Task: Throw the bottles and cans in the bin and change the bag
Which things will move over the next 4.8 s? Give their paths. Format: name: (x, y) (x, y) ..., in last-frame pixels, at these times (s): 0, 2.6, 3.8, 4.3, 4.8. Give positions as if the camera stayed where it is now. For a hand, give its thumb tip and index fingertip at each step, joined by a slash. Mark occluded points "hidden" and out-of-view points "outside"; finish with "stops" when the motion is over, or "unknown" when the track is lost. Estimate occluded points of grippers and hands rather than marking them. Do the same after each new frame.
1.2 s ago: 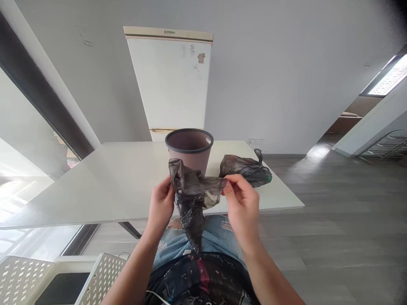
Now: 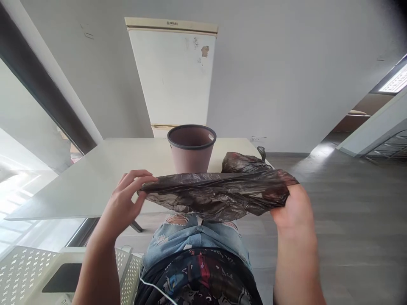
black bin liner: (213, 195) (223, 179) (228, 155) (201, 175) (184, 165)
left hand: (146, 190)/(157, 182) (234, 257)/(244, 259) (204, 229)/(233, 229) (170, 200)/(169, 178) (151, 182)/(146, 160)

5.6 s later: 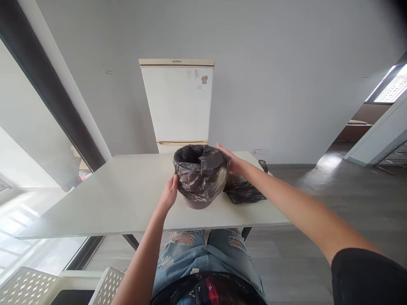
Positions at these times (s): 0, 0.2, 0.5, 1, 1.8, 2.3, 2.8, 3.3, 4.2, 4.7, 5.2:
mauve plastic waste bin: (200, 180) (200, 180) (200, 180) (200, 180) (204, 161) (236, 152) stops
black bin liner: (201, 173) (201, 174) (199, 174) (198, 174) (204, 156) (237, 147) (240, 147) stops
black plastic trash bag: (245, 188) (245, 188) (245, 188) (245, 188) (245, 188) (245, 188) (245, 188) (204, 184) (186, 173) (193, 173) (195, 174)
left hand: (177, 174)/(184, 178) (180, 183)/(181, 179) (184, 186)/(183, 181) (175, 184)/(179, 181) (171, 187)/(172, 190) (173, 188)/(174, 190) (175, 189)/(176, 192) (186, 182)/(189, 176) (183, 177)/(189, 179) (177, 175)/(182, 176) (185, 179)/(189, 179)
right hand: (211, 146)/(208, 157) (229, 158)/(223, 152) (224, 169)/(223, 172) (234, 161)/(228, 160) (216, 156)/(214, 150) (241, 148)/(239, 141) (272, 171)/(277, 179) (219, 179)/(222, 181) (205, 182)/(202, 180) (215, 172)/(214, 174) (216, 172)/(216, 172)

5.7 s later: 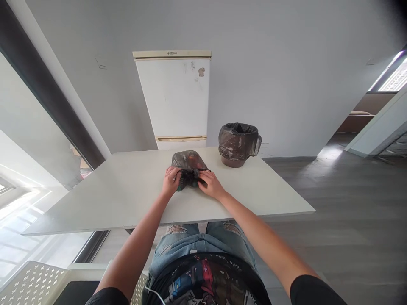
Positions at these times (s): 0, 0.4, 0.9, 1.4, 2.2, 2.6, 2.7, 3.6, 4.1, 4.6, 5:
clear bottle with teal cap: hidden hidden hidden hidden (207, 174) (205, 177) (207, 177) (198, 177) (135, 160) stops
orange soda can: hidden hidden hidden hidden hidden hidden hidden hidden hidden (202, 168) (210, 173)
left hand: (179, 172)/(183, 173) (170, 169)/(174, 170) (155, 174)/(157, 167) (186, 181)/(190, 178) (177, 182)/(184, 172) (182, 178)/(187, 172) (185, 180)/(191, 177) (188, 180)/(194, 176) (146, 165)/(136, 160) (147, 171)/(137, 168) (142, 170)/(132, 165)
right hand: (201, 181)/(199, 181) (212, 171)/(208, 172) (228, 171)/(225, 169) (200, 189)/(199, 191) (211, 175)/(209, 170) (206, 179)/(205, 172) (206, 179)/(206, 174) (205, 161)/(206, 158) (207, 182)/(203, 184) (201, 168)/(202, 165) (210, 173)/(210, 166)

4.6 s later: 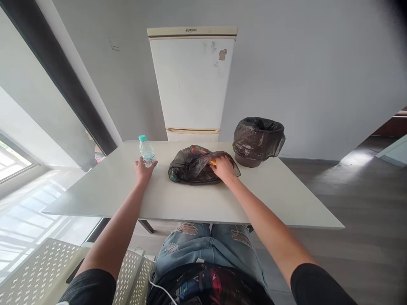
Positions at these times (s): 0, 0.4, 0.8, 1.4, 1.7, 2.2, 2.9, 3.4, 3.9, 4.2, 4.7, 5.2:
black plastic trash bag: (198, 166) (201, 162) (201, 162) (201, 162) (197, 160) (195, 159) (196, 163) (195, 163) (197, 166) (196, 167) (211, 181) (205, 177)
orange soda can: (213, 164) (223, 170) (175, 153) (165, 157) stops
left hand: (156, 162)/(147, 158) (151, 161)/(141, 155) (151, 163)/(141, 157) (153, 164)/(144, 158) (149, 164)/(139, 159) (180, 172)/(177, 167) (171, 165)/(174, 162) (167, 164)/(173, 162) (169, 164)/(174, 162) (171, 165)/(175, 164) (179, 172)/(176, 174) (176, 168)/(173, 167)
right hand: (213, 164)/(214, 161) (223, 171)/(224, 164) (177, 155)/(176, 140) (162, 160)/(162, 143) (213, 168)/(213, 173) (206, 162)/(206, 149) (203, 167)/(197, 162) (200, 167)/(197, 169) (197, 177)/(193, 175) (193, 184)/(188, 174) (222, 181)/(214, 173) (224, 182)/(219, 171)

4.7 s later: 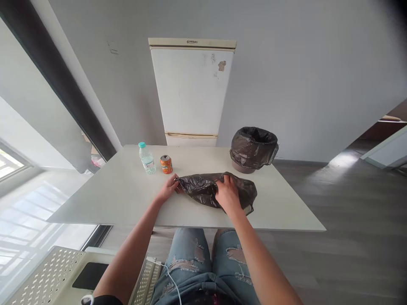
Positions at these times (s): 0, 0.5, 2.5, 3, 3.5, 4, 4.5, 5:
black plastic trash bag: (212, 190) (205, 185) hidden (220, 205) (229, 214) (229, 192) (230, 195) (230, 195)
clear bottle with teal cap: hidden (230, 194) (129, 184) stops
orange soda can: hidden hidden hidden hidden hidden (216, 212) (193, 192) (196, 198)
left hand: (181, 181)/(178, 182) (178, 177)/(175, 175) (135, 196)/(125, 193) (151, 203)/(150, 201) (210, 211)/(198, 187) (204, 168)/(205, 165) (183, 182)/(192, 182) (181, 185)/(199, 186)

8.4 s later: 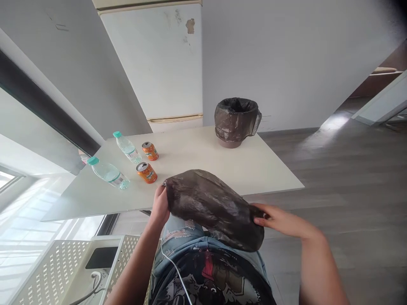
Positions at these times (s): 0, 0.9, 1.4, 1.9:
black plastic trash bag: (213, 208) (222, 226) (208, 217) (199, 175)
left hand: (170, 181)/(174, 181) (175, 227)/(186, 225) (169, 200)/(178, 198) (147, 155)/(155, 151)
right hand: (254, 217)/(247, 206) (258, 232)/(270, 238) (251, 196)/(252, 198) (265, 150)/(275, 153)

